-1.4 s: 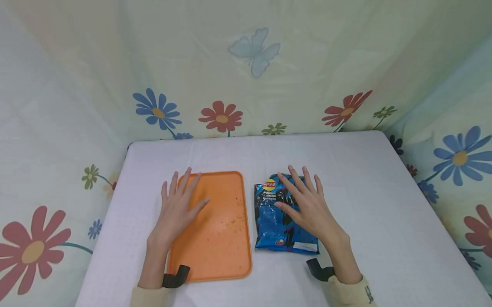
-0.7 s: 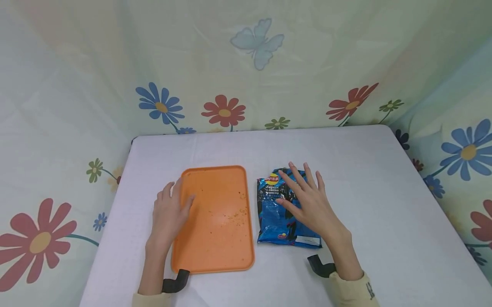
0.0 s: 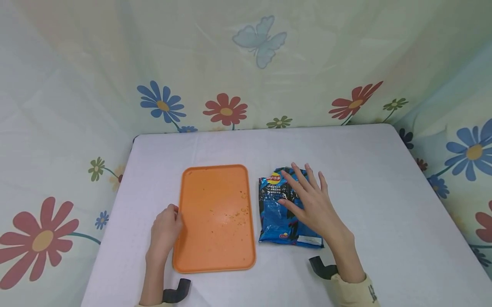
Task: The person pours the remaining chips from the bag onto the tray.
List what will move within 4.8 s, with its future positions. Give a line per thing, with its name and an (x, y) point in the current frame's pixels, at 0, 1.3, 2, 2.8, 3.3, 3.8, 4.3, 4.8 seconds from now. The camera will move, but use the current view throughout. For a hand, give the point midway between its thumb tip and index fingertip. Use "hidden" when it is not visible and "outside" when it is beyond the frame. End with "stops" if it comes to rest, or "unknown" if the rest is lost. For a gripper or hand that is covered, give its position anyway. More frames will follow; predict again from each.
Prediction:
blue Lay's chip bag: (289, 209) (289, 209) (290, 206) (293, 199) (294, 197) (291, 188) (284, 180) (276, 176)
right hand: (291, 188) (328, 203) (320, 212) (320, 214) (321, 215) (319, 212) (313, 206) (309, 202)

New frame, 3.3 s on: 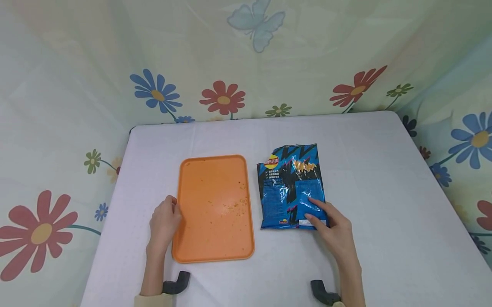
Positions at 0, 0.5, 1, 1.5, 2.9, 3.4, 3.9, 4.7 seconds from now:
blue Lay's chip bag: (292, 188) (289, 180) (282, 172) (273, 168) (245, 173) (233, 181) (230, 181) (225, 178)
right hand: (319, 206) (318, 204) (312, 198) (307, 195) (291, 186) (280, 188) (275, 188) (273, 185)

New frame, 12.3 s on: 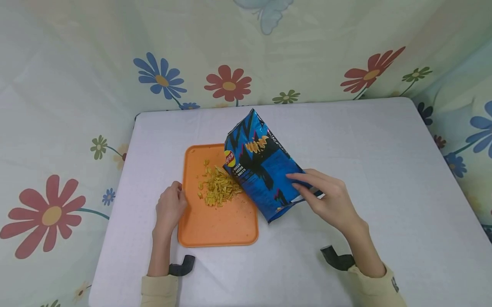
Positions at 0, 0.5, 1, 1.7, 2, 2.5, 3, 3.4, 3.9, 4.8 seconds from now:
blue Lay's chip bag: (264, 166) (281, 161) (296, 162) (317, 157) (327, 155) (336, 151) (328, 153) (319, 156) (313, 158) (304, 167)
right hand: (302, 184) (317, 180) (329, 181) (349, 178) (357, 174) (368, 169) (360, 173) (349, 180) (329, 185) (304, 197)

